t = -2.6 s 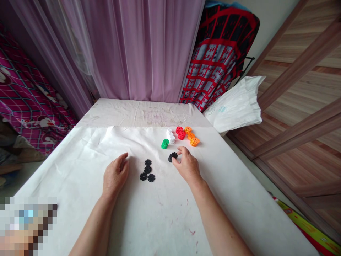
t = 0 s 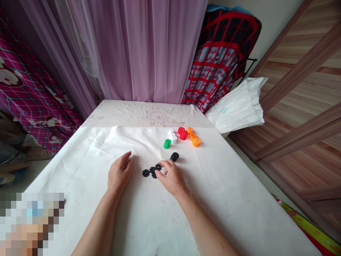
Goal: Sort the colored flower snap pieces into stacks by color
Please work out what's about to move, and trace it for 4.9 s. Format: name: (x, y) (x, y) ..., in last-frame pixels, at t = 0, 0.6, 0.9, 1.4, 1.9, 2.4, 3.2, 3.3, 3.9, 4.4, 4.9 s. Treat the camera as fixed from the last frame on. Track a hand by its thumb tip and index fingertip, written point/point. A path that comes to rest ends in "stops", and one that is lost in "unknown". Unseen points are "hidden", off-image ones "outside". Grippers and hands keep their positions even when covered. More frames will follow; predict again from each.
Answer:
black flower snap piece: (158, 167) (175, 155) (176, 155) (176, 155) hidden hidden hidden hidden hidden hidden hidden
black flower snap piece: (152, 170) (152, 170) (152, 170) (157, 166) (176, 155) (176, 155) hidden hidden hidden hidden hidden
black flower snap piece: (155, 176) (155, 176) (155, 176) (155, 176) (155, 176) (155, 175) (176, 155) (176, 154) (176, 154) hidden hidden
black flower snap piece: (145, 173) (145, 173) (145, 173) (145, 173) (145, 173) (145, 173) (145, 173) (145, 173) (150, 171) (175, 154) (174, 150)
right hand: (159, 170)/(158, 163) (176, 157)/(176, 152) (157, 176)/(158, 169) (158, 169)/(159, 164) (177, 157)/(178, 152) (156, 179)/(156, 175) (176, 157)/(176, 153) (171, 161)/(168, 159) (150, 173)/(151, 170) (176, 155)/(177, 151) (173, 161)/(176, 158)

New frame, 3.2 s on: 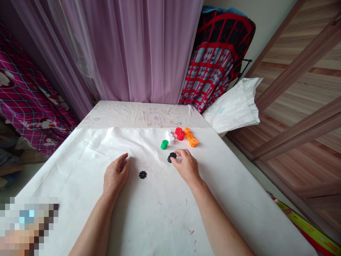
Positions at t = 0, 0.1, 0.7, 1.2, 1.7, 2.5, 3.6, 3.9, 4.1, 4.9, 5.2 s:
black flower snap piece: (142, 175) (142, 175) (147, 172) (172, 155) (171, 151) (171, 151) (171, 151) hidden hidden hidden hidden
pile of colored flower snap pieces: (179, 137) (179, 137) (179, 137) (179, 137) (179, 137) (179, 137) (178, 137) (171, 142) (165, 151) (161, 158) (165, 157)
left hand: (125, 162)/(127, 155) (124, 161)/(127, 155) (125, 162)/(128, 155) (125, 162)/(127, 155) (125, 162)/(127, 155) (126, 162)/(127, 155) (166, 123)/(168, 125) (162, 133)/(164, 134) (154, 151)/(152, 142) (189, 180)/(184, 157) (167, 155)/(162, 143)
right hand: (173, 158)/(173, 154) (168, 162)/(165, 161) (147, 174)/(148, 171) (173, 156)/(174, 152) (170, 162)/(173, 159) (176, 165)/(177, 154) (183, 123)/(177, 125) (164, 134)/(160, 134) (153, 142)/(152, 137) (186, 139)/(189, 134) (164, 136)/(164, 132)

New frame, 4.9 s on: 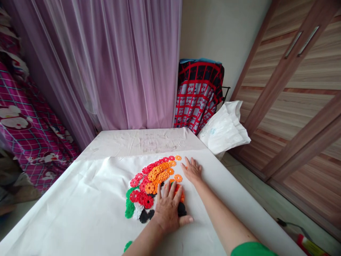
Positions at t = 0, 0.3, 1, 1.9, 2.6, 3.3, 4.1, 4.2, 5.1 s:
pile of colored flower snap pieces: (155, 188) (158, 187) (147, 208) (153, 190) (143, 202) (144, 182) stops
left hand: (188, 215)/(181, 186) (162, 184)/(157, 171) (142, 255)/(144, 216) (148, 189)/(146, 175) (146, 234)/(135, 197) (151, 203)/(151, 189) (140, 198)/(134, 182) (133, 205)/(125, 185) (127, 193)/(125, 182)
right hand: (183, 164)/(186, 158) (159, 162)/(160, 158) (170, 218)/(172, 191) (166, 207)/(166, 184) (138, 178)/(136, 170) (154, 183)/(149, 171) (162, 185)/(159, 181) (167, 188)/(163, 183) (171, 183)/(168, 183)

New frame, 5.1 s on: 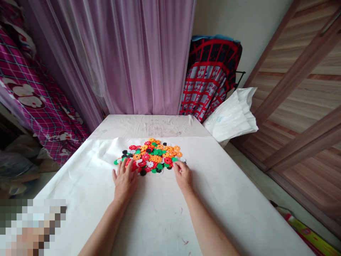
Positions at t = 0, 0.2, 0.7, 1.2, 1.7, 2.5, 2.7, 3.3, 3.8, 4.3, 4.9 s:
red flower snap piece: hidden (168, 161) (168, 162) (183, 148) (176, 140) (177, 155) stops
white flower snap piece: hidden hidden hidden hidden (167, 162) (167, 162) (167, 162) (169, 162) (175, 169) stops
white flower snap piece: hidden hidden hidden hidden hidden hidden hidden (165, 163) (165, 163) (166, 162) (181, 168)
left hand: (134, 168)/(132, 159) (117, 170)/(117, 163) (121, 165)/(121, 159) (121, 164)/(121, 159) (123, 164)/(122, 159) (126, 167)/(127, 162) stops
right hand: (174, 162)/(171, 163) (179, 162)/(178, 159) (166, 164)/(166, 158) (182, 149)/(184, 147) (173, 141)/(174, 139) (178, 157)/(177, 157) (180, 158)/(177, 157) (170, 165)/(167, 161) (176, 171)/(173, 169) (167, 165)/(165, 162) (178, 168)/(177, 165)

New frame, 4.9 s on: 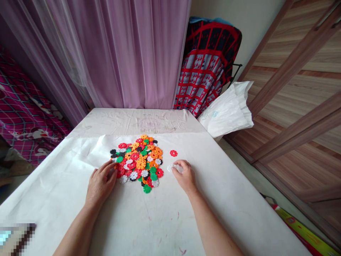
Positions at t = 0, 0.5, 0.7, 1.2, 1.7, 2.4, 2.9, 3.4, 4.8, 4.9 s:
white flower snap piece: (158, 161) (158, 161) (158, 161) (158, 161) (159, 162) (177, 169) (171, 168) stops
green flower snap piece: hidden hidden hidden hidden hidden (154, 171) (154, 171) (154, 171) (168, 159) (168, 161)
right hand: (174, 167)/(173, 164) (172, 170)/(170, 168) (171, 171)/(170, 169) (172, 170)/(170, 169) (160, 165)/(159, 163) (176, 170)/(174, 167) (173, 170)/(170, 167) (169, 170)/(168, 169) (170, 159)/(168, 159) (170, 158)/(168, 160)

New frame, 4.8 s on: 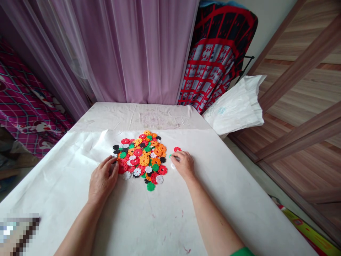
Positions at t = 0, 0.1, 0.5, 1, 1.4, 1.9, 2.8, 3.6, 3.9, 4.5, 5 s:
green flower snap piece: (171, 156) (172, 158) (172, 156) (168, 139) stops
red flower snap piece: (163, 170) (163, 170) (163, 170) (163, 170) (163, 170) (163, 170) (164, 171) (175, 149) stops
white flower snap piece: (159, 179) (159, 179) (159, 179) (159, 179) (159, 179) (159, 179) (159, 179) (159, 179) (159, 179) (163, 180) (166, 176)
left hand: (117, 163)/(118, 160) (117, 163)/(118, 160) (117, 164)/(118, 160) (117, 165)/(118, 160) (117, 165)/(118, 160) (117, 165)/(119, 160) (116, 165)/(108, 157) (114, 168)/(106, 161) stops
right hand: (173, 156)/(171, 156) (174, 155)/(171, 157) (172, 158)/(171, 157) (167, 139)/(166, 139) (179, 155)/(178, 158) (175, 154)/(174, 151) (165, 174)/(164, 170) (175, 151)/(175, 150) (175, 151)/(175, 150) (166, 178)/(167, 176) (168, 175)/(169, 172)

